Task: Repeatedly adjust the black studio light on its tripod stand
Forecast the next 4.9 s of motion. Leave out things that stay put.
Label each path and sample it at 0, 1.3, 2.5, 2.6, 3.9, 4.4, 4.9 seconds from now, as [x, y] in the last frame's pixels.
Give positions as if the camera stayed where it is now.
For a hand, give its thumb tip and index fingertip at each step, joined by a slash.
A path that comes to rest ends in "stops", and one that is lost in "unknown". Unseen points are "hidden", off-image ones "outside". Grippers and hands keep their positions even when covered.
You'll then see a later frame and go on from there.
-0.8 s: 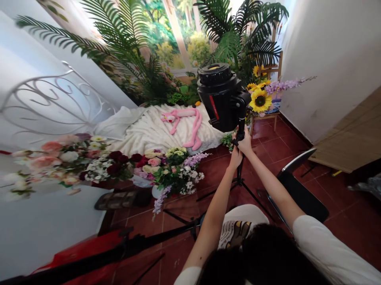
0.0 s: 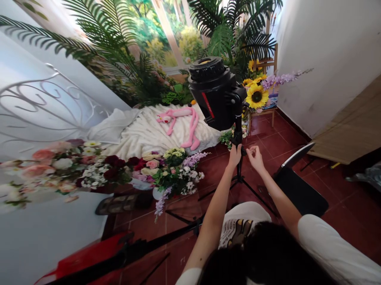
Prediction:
black studio light with red stripe on stand: [215, 95] [223, 100] stops
black studio light with bowl reflector on stand: [119, 256] [119, 256] outside outside outside outside outside
left hand: [240, 143]/[240, 141] [132, 261]/[141, 253] [117, 260]/[122, 247] stops
right hand: [247, 150]/[251, 151] [205, 176]/[210, 175] [139, 226]/[122, 237] [139, 226]/[122, 237] [160, 227]/[156, 230] [116, 239]/[143, 229] [130, 231]/[114, 223]

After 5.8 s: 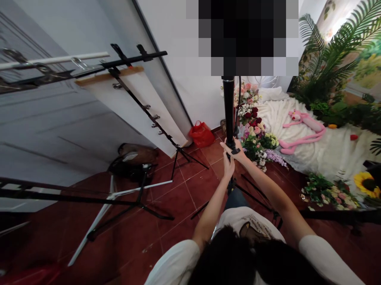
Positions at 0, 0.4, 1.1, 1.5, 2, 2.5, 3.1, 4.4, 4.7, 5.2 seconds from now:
black studio light with red stripe on stand: [355, 144] [355, 144] [355, 144] [355, 144] [355, 144] [355, 144] outside outside outside outside
black studio light with bowl reflector on stand: [229, 95] [228, 85] [226, 85] [226, 86] [236, 153] stops
left hand: [232, 154]/[229, 148] [231, 154]/[230, 149] [232, 154]/[230, 150] [232, 154]/[230, 150] [251, 177]/[246, 173] [336, 202]/[338, 200] [359, 217]/[354, 217] [349, 218]/[354, 211] [355, 218]/[356, 213] [356, 216]/[356, 215]
right hand: [218, 140]/[223, 138] [220, 145]/[224, 140] [237, 147]/[239, 145] [236, 144]/[239, 145] [276, 176]/[274, 179] [327, 220]/[318, 218] [363, 233]/[351, 240] [350, 200]/[352, 203] [377, 195]/[375, 205] outside

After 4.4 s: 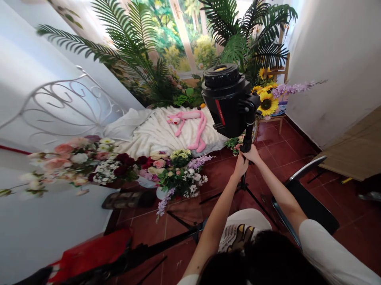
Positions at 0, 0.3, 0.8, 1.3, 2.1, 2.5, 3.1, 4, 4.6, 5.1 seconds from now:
black studio light with red stripe on stand: [228, 101] [229, 74] [229, 56] [228, 58] [228, 59] [231, 58] [231, 58] hidden hidden hidden
black studio light with bowl reflector on stand: [119, 261] [119, 261] [119, 261] [119, 261] [119, 261] [119, 261] [119, 261] outside outside outside
left hand: [248, 156]/[246, 149] [248, 154]/[247, 149] [247, 153]/[248, 150] [247, 153]/[248, 150] [248, 152]/[247, 149] [236, 176]/[237, 174] [162, 244]/[157, 248] [125, 258]/[127, 249] [126, 256]/[128, 249] [131, 251]/[126, 246]
right hand: [238, 149]/[240, 148] [237, 138]/[242, 142] [235, 129]/[242, 136] [248, 162]/[255, 155] [253, 163]/[259, 168] [245, 172]/[251, 175] [213, 196]/[220, 195] [128, 241]/[128, 239] [130, 248]/[126, 243] outside/[98, 284]

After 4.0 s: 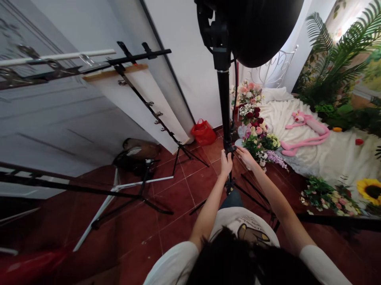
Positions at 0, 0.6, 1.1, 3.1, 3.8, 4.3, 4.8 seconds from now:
black studio light with bowl reflector on stand: [224, 85] [224, 84] [227, 81] [227, 85] [226, 85] [226, 84] [233, 149]
right hand: [235, 149]/[234, 147] [235, 152]/[235, 149] [217, 146]/[221, 149] [231, 145]/[235, 149] [238, 146]/[231, 147] [242, 146]/[234, 150] [284, 189]/[280, 187]

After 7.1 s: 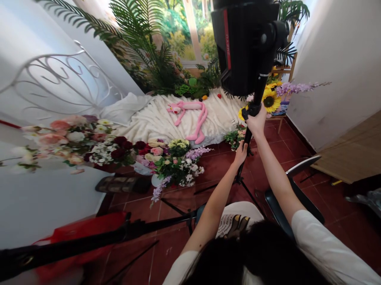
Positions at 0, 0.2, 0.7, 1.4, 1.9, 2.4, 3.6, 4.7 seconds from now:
black studio light with red stripe on stand: [245, 49] [244, 62] [235, 100] [235, 94] [236, 92] [236, 92] [235, 91] [244, 88]
left hand: [248, 144]/[247, 143] [252, 146]/[249, 143] [249, 149]/[248, 142] [250, 148]/[247, 142] [250, 146]/[249, 143] [251, 146]/[249, 144] [251, 146]/[249, 143] [159, 224]/[166, 228]
right hand: [242, 108]/[247, 103] [241, 121]/[246, 116] [240, 135]/[244, 133] [239, 136]/[243, 131] [250, 160]/[256, 158] [249, 156]/[250, 162] [252, 152]/[252, 162] [218, 164]/[225, 169]

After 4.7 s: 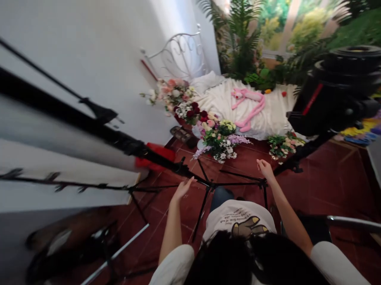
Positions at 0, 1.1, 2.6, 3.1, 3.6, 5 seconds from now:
black studio light with bowl reflector on stand: [83, 125] [114, 97] [115, 89] [123, 94] [120, 88] [123, 87]
left hand: [195, 177]/[196, 182] [169, 165]/[177, 163] [163, 167]/[172, 159] [159, 170]/[173, 158] [159, 170]/[173, 159] [168, 170]/[175, 162]
right hand: [257, 159]/[260, 168] [179, 157]/[184, 160] [102, 151]/[117, 146] [142, 169]/[149, 163] [167, 173]/[167, 160] [176, 157]/[182, 156]

